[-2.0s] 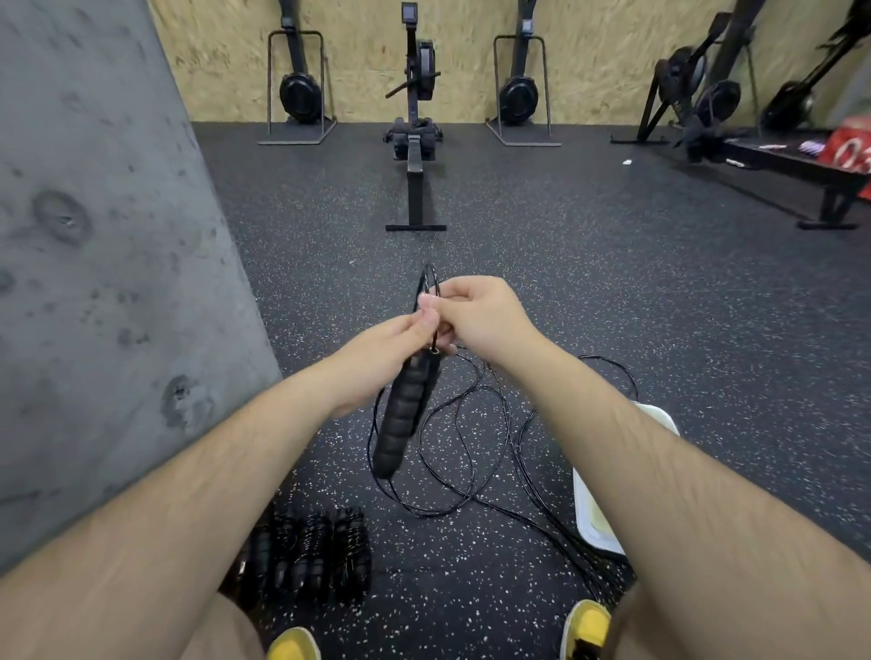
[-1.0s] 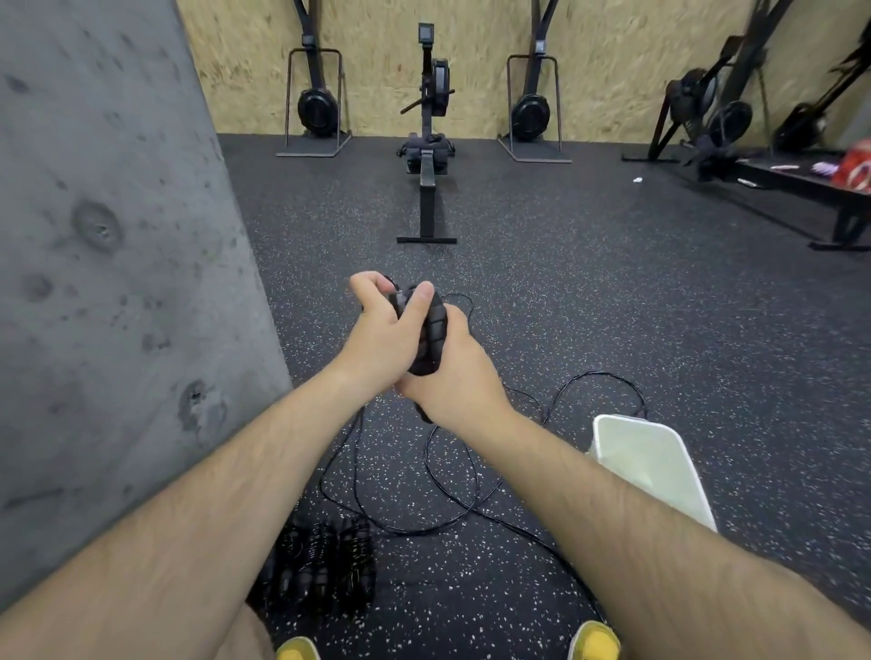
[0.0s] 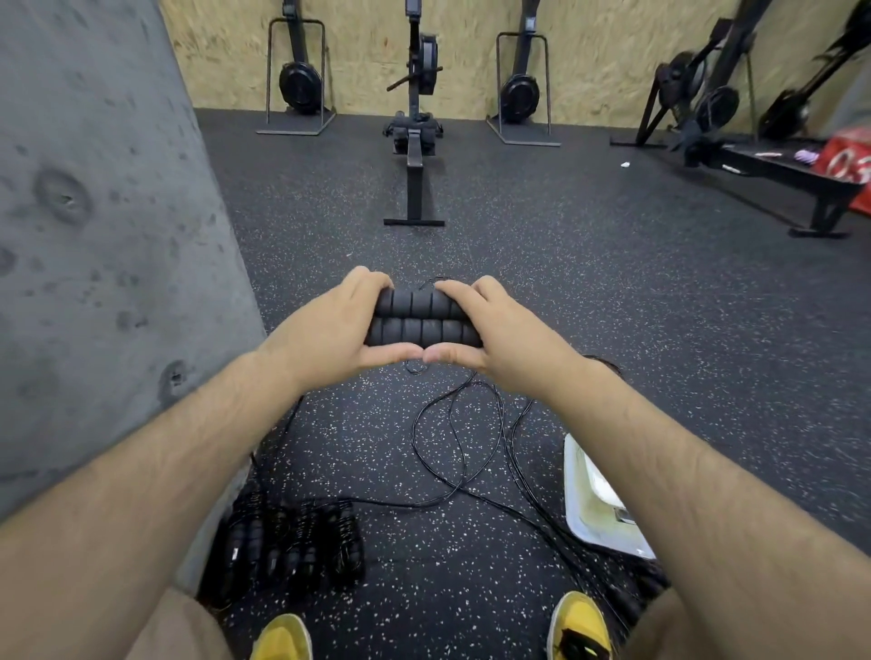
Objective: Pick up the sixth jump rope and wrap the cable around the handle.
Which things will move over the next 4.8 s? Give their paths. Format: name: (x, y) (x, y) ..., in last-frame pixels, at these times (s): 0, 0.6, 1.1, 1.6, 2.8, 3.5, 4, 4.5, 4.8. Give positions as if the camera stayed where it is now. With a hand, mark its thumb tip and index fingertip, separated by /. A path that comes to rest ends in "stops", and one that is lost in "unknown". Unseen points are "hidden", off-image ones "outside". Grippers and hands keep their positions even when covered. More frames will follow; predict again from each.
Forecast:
black jump rope with foam handles: (422, 317) (421, 325) (424, 316) (418, 300) (373, 342) (407, 362) (415, 351) (386, 347) (409, 393)
left hand: (420, 349)/(387, 299) (421, 356)/(406, 291) (431, 360)/(414, 270) (419, 335)/(401, 251) (367, 374)/(367, 304) (407, 395)/(400, 323) (411, 388)/(405, 302) (383, 372)/(374, 316) (401, 419)/(410, 357)
right hand: (425, 352)/(438, 286) (418, 357)/(424, 276) (422, 345)/(442, 262) (322, 386)/(335, 341) (442, 336)/(442, 353) (461, 335)/(461, 342) (442, 333)/(419, 334) (422, 387)/(433, 395) (448, 349)/(445, 355)

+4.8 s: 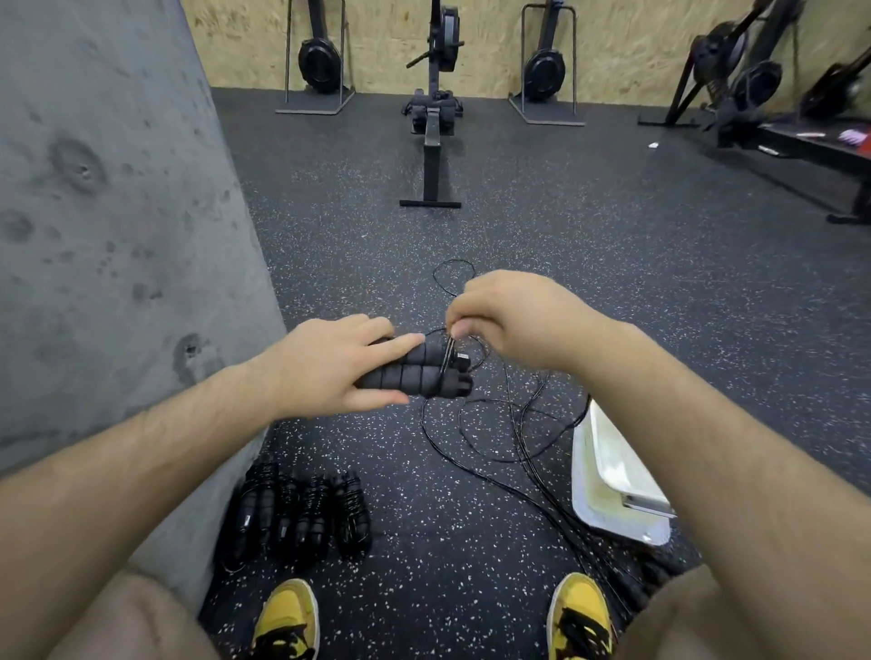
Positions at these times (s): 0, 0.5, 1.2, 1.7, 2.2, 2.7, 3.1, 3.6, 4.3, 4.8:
black jump rope with foam handles: (412, 367) (423, 295) (430, 365) (417, 292) (418, 357) (440, 309) (396, 300) (445, 353) (405, 277) (442, 357)
left hand: (404, 393)/(415, 332) (420, 324)/(411, 253) (423, 387)/(438, 323) (414, 318)/(415, 256) (417, 373)/(429, 327) (435, 344)/(409, 266) (396, 319)/(395, 269) (437, 389)/(418, 317) (403, 304)/(401, 246) (437, 383)/(421, 324)
right hand: (452, 325)/(449, 331) (435, 333)/(431, 356) (446, 322)/(456, 313) (408, 351)/(412, 363) (418, 345)/(433, 327) (446, 306)/(439, 308) (392, 362)/(409, 377) (427, 310)/(446, 303) (387, 354)/(388, 375) (426, 305)/(447, 289)

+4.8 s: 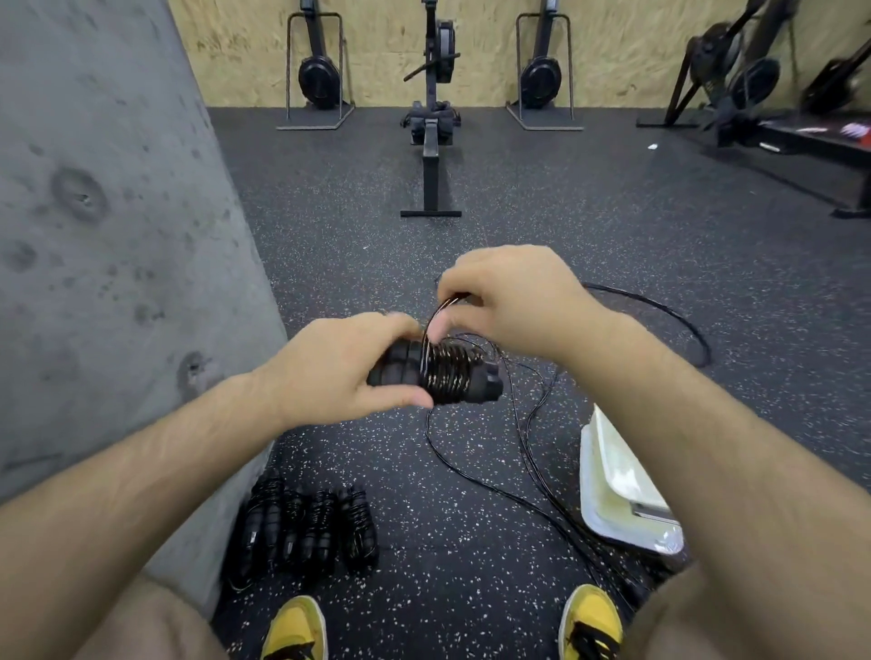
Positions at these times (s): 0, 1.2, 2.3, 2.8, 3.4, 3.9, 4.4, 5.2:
black jump rope with foam handles: (435, 372) (417, 341) (405, 260) (399, 246) (369, 233) (380, 235) (396, 239) (388, 235)
left hand: (431, 399)/(415, 339) (414, 347)/(403, 319) (414, 286)/(378, 254) (379, 257)/(385, 257) (333, 215)/(390, 236) (342, 215)/(409, 245) (366, 217)/(387, 183) (400, 284)/(383, 181)
right hand: (418, 321)/(440, 303) (413, 375)/(419, 375) (396, 314)/(405, 340) (382, 303)/(375, 268) (398, 291)/(403, 225) (405, 274)/(410, 242) (426, 271)/(420, 242) (435, 263)/(418, 252)

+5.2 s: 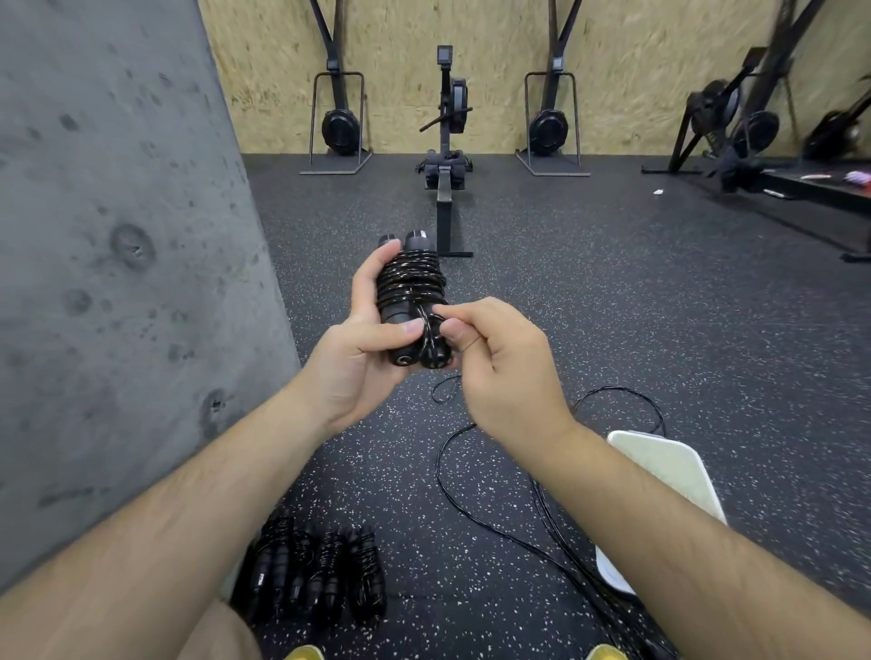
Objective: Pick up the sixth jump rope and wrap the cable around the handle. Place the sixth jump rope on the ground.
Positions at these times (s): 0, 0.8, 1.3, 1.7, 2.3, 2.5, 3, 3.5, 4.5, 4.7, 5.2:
black jump rope with foam handles: (412, 293) (405, 300) (408, 306) (406, 305) (404, 314) (395, 372) (412, 374) (392, 324) (297, 487) (321, 527) (319, 545)
left hand: (423, 338)/(409, 244) (424, 337)/(402, 253) (426, 344)/(399, 258) (427, 354)/(401, 258) (407, 384)/(416, 282) (409, 394)/(431, 307) (429, 423)/(448, 336) (391, 328)/(388, 297) (292, 487)/(286, 471) (310, 529)/(306, 510) (303, 547)/(302, 531)
right hand: (454, 318)/(439, 308) (445, 333)/(439, 327) (451, 330)/(435, 334) (432, 338)/(417, 336) (402, 354)/(381, 352) (405, 364)/(406, 351) (429, 330)/(424, 324) (402, 323)/(403, 290) (291, 489)/(294, 468) (314, 530)/(319, 505) (313, 548)/(315, 532)

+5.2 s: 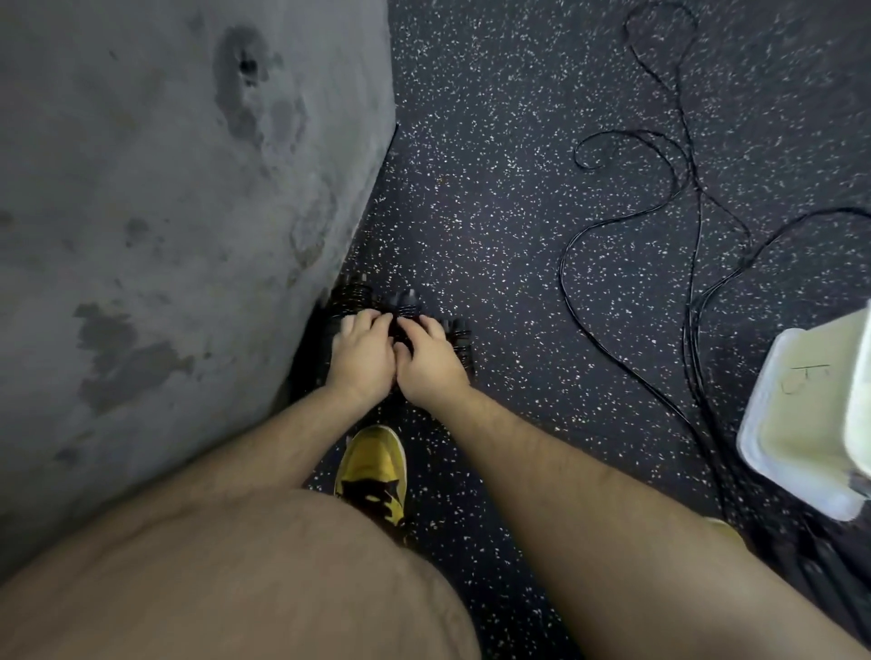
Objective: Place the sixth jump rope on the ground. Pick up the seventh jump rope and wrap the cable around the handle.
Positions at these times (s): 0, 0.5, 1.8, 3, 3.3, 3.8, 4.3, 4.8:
black jump rope with foam handles: (400, 327) (394, 346) stops
black jump rope with foam handles: (585, 333) (585, 333) (632, 430) (644, 360) (693, 298) (626, 195) (660, 199) (684, 150)
left hand: (386, 333)/(384, 311) (562, 281)/(555, 277) (684, 422)/(696, 419) outside unknown
right hand: (401, 341)/(401, 318) (584, 299)/(569, 287) (713, 448)/(709, 451) unknown

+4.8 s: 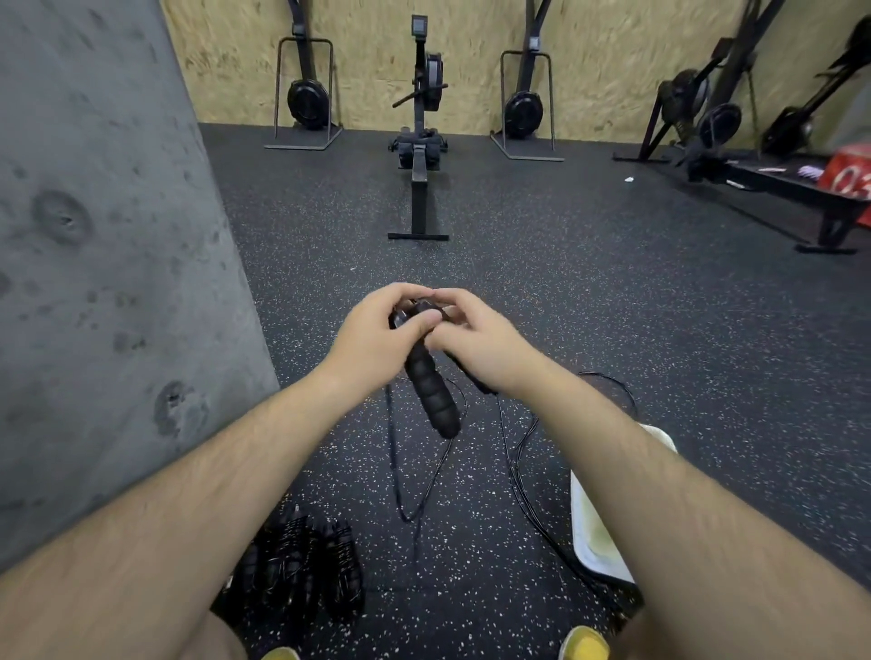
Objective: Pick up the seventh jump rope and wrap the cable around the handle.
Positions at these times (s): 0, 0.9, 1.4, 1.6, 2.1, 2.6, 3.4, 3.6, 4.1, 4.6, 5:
black jump rope with foam handles: (435, 374) (443, 349) (446, 330) (439, 335) (426, 297) (385, 315) (420, 369) (421, 375) (430, 395) (406, 356) (419, 402)
left hand: (434, 313)/(434, 296) (452, 389)/(429, 323) (449, 363)/(431, 284) (441, 365)/(435, 281) (432, 340)/(410, 256) (380, 350)/(371, 267) (413, 401)/(437, 345) (417, 405)/(420, 333) (423, 420)/(418, 352) (399, 378)/(391, 317) (413, 425)/(417, 362)
right hand: (423, 338)/(421, 303) (432, 379)/(455, 326) (438, 357)/(468, 273) (445, 359)/(449, 305) (330, 424)/(358, 359) (370, 367)/(369, 383) (476, 354)/(485, 370) (478, 359)/(484, 372) (471, 333)/(460, 337) (432, 407)/(444, 416) (437, 381)/(438, 373)

